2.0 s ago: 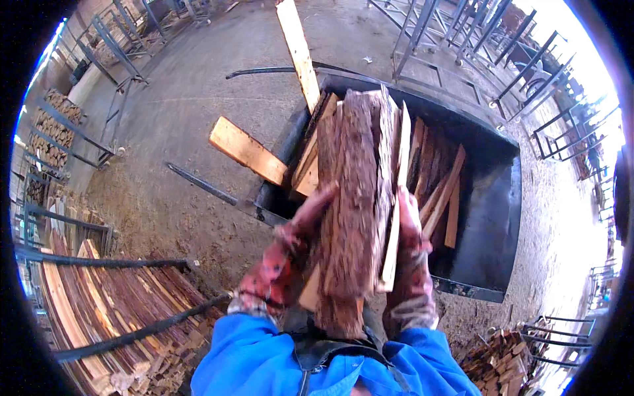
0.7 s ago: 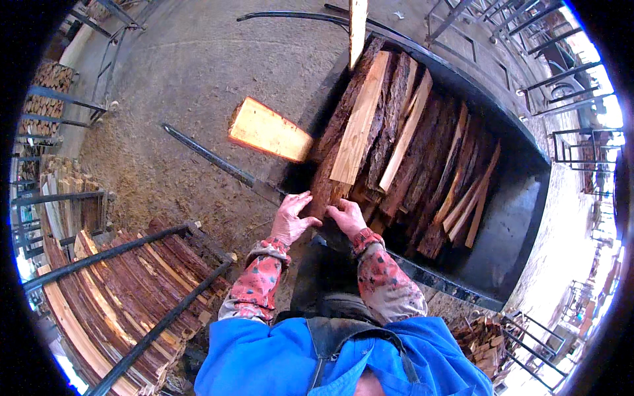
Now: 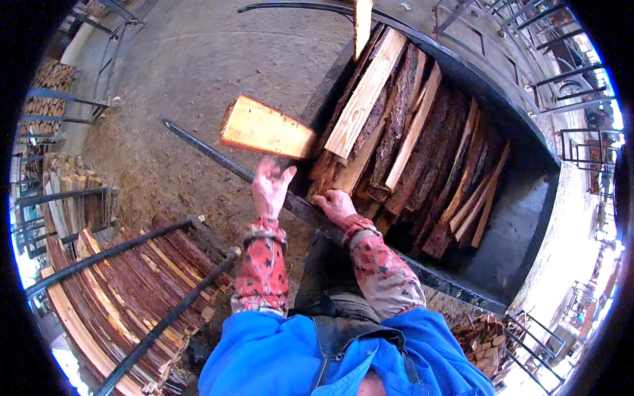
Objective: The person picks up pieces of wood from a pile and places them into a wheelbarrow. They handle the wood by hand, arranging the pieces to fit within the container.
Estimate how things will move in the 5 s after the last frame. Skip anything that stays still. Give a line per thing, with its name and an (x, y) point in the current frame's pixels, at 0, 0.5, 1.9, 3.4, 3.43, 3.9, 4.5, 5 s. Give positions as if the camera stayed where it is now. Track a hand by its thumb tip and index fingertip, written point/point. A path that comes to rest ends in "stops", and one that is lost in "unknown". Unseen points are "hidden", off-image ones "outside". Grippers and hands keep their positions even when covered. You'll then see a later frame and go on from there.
wide pale wooden board: (266, 128) (279, 111) (288, 146) hidden hidden hidden hidden hidden
left hand: (291, 170)/(276, 162) (309, 132)/(299, 128) (371, 284)/(372, 267) (386, 345)/(384, 341) (387, 345)/(384, 342) (394, 338)/(396, 335) (382, 383)/(382, 381) (372, 388)/(373, 386)
right hand: (315, 197)/(325, 201) (329, 210)/(333, 209) (382, 323)/(380, 324) (314, 364)/(311, 364) (314, 366)/(310, 365) (326, 378)/(320, 374) (313, 367)/(309, 364) outside/(300, 393)

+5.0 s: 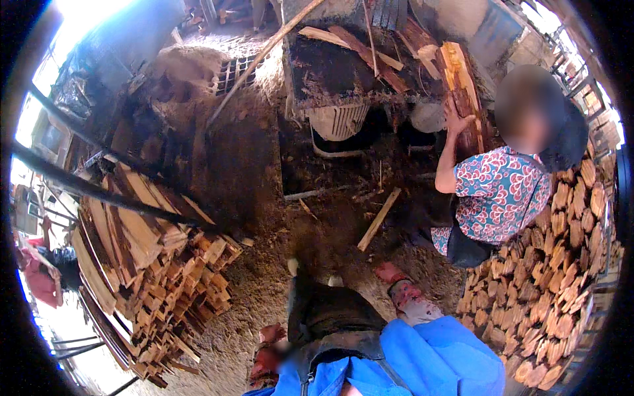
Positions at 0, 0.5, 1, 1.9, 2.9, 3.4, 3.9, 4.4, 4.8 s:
stack of reddish bark slabs: (367, 55) (367, 55) (367, 55) (332, 59) (326, 65) (332, 67) (337, 53) (337, 59) (338, 62)
bark slab with pale underside: hidden hidden hidden hidden hidden (384, 63) (387, 57) (378, 65) (369, 62)
left hand: (281, 330)/(283, 332) (254, 246)/(257, 250) (295, 193)/(295, 198) (318, 96)/(308, 84) (304, 102)/(291, 99) (317, 99)/(311, 95) (324, 97)/(308, 88) (333, 90)/(324, 92) (334, 84)/(331, 91)
right hand: (373, 271)/(375, 273) (360, 242)/(361, 249) (386, 107)/(390, 107) (350, 98)/(360, 87) (340, 96)/(347, 96) (344, 113)/(342, 111) (398, 95)/(407, 87) (384, 102)/(391, 97) (377, 89)/(374, 88)

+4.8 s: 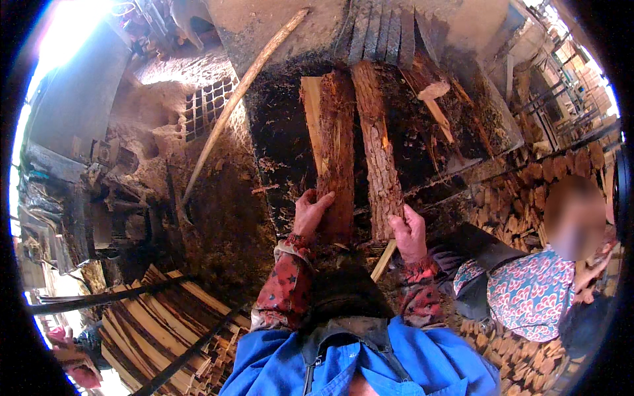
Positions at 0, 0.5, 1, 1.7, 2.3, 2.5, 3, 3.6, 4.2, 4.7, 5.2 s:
bark slab with pale underside: (378, 150) (335, 141) (335, 134) (332, 137) (329, 144) (331, 143) (330, 145) hidden hidden hidden hidden
narrow dark bark slab: hidden hidden hidden (434, 94) (434, 94) (416, 135) (415, 185) (340, 140) (347, 150) (342, 149) (342, 148)
thin bark-edged wood strip: hidden hidden hidden hidden hidden hidden hidden (434, 108) (383, 117) (370, 132) (368, 160)
left hand: (330, 192)/(326, 192) (332, 191)/(330, 190) (332, 183)/(328, 185) (335, 181)/(326, 175) (334, 188)/(325, 179) (335, 188)/(326, 180) (333, 190)/(326, 181) (328, 178)/(320, 172) (344, 188)/(328, 179) (339, 189)/(323, 178) (338, 190)/(320, 178)
right hand: (393, 216)/(388, 207) (343, 215)/(360, 197) (344, 214)/(351, 197) (339, 224)/(345, 206) (369, 215)/(376, 198) (396, 187)/(419, 171) (398, 230)/(422, 209) (340, 191)/(355, 169) (418, 170)/(433, 154) (400, 211)/(423, 183) (389, 212)/(385, 210)

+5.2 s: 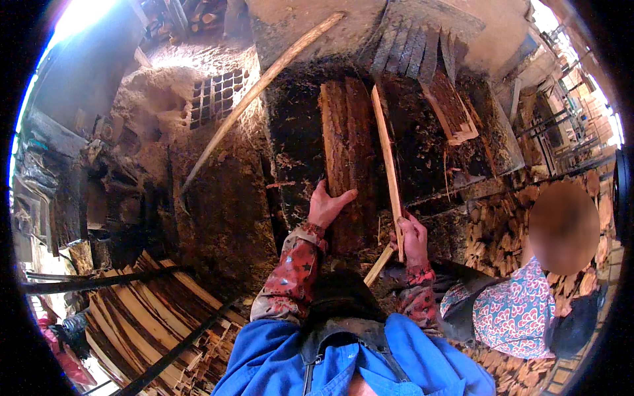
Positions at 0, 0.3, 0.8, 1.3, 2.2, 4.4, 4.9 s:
thin bark-edged wood strip: (389, 168) (383, 157) (363, 148) (353, 152) (355, 141) hidden hidden
pale tapered wood slab: hidden hidden hidden hidden hidden (401, 146) (394, 133)
right hand: (401, 219)/(396, 216) (387, 216)/(387, 208) (360, 218)/(380, 198) (357, 222)/(368, 202) (353, 202)/(372, 182) (367, 200)/(376, 188) (422, 182)/(428, 174)

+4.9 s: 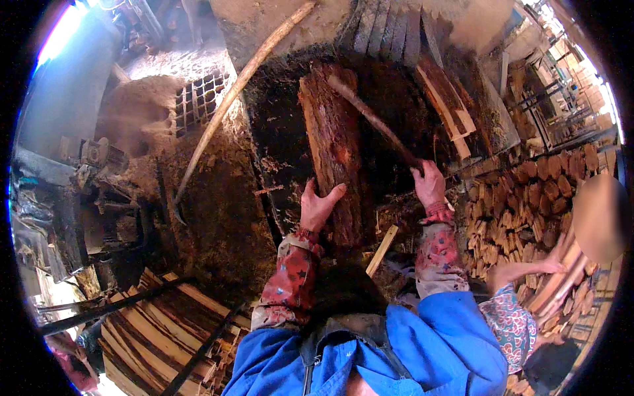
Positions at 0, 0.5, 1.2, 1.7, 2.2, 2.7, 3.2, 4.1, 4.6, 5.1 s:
stack of reddish bark slabs: (334, 153) (335, 149) (333, 152) (336, 154) (331, 158) (327, 167) (326, 163) (325, 155) (321, 152) (320, 156)
pale tapered wood slab: (378, 124) (387, 144) (387, 143) (372, 141) (388, 159) (374, 167) (368, 107) stops
narrow brown bark slab: hidden hidden hidden hidden hidden (390, 118) (366, 106) (361, 138) (360, 150) (360, 150)
long pale wood plank: hidden hidden hidden hidden hidden hidden hidden (490, 136) (490, 136) (401, 204)
left hand: (342, 187)/(323, 178) (343, 186)/(323, 177) (342, 190)/(324, 179) (344, 190)/(326, 179) (338, 198)/(322, 186) (334, 207)/(316, 195) (335, 200)/(315, 188) (335, 189)/(318, 182) (335, 186)/(320, 178) (331, 192)/(310, 183)
right hand: (413, 171)/(418, 163) (395, 164)/(397, 157) (392, 158)/(402, 143) (373, 155)/(379, 135) (387, 163)/(401, 143) (373, 178)/(377, 164) (408, 153)/(418, 130) (364, 188)/(381, 180) (378, 182)/(389, 168) (411, 163)/(424, 154)

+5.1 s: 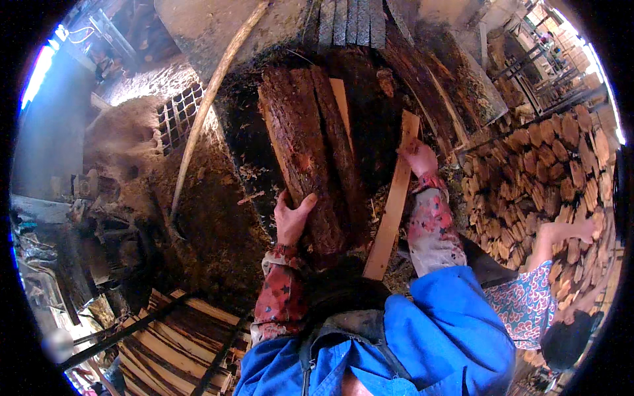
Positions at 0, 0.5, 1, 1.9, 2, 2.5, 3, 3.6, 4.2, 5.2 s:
long pale wood plank: (394, 196) (400, 190) (369, 135) (337, 150) (337, 148) (337, 148) (337, 148) hidden hidden hidden
long dark bark slab: hidden hidden hidden hidden (345, 102) (363, 107) (335, 147) (341, 147) stops
thin dark bark strips: hidden hidden hidden (367, 109) (367, 109) (367, 109) (367, 109) (374, 114) (360, 150) (359, 130)
right hand: (400, 150)/(414, 139) (400, 180)/(415, 153) (369, 107)/(362, 79) (357, 183)/(362, 164) (369, 170)/(375, 150) (380, 144)/(389, 122) (330, 157)/(348, 142) (391, 129)/(395, 116) (361, 148)/(369, 145) (334, 108)/(348, 104)

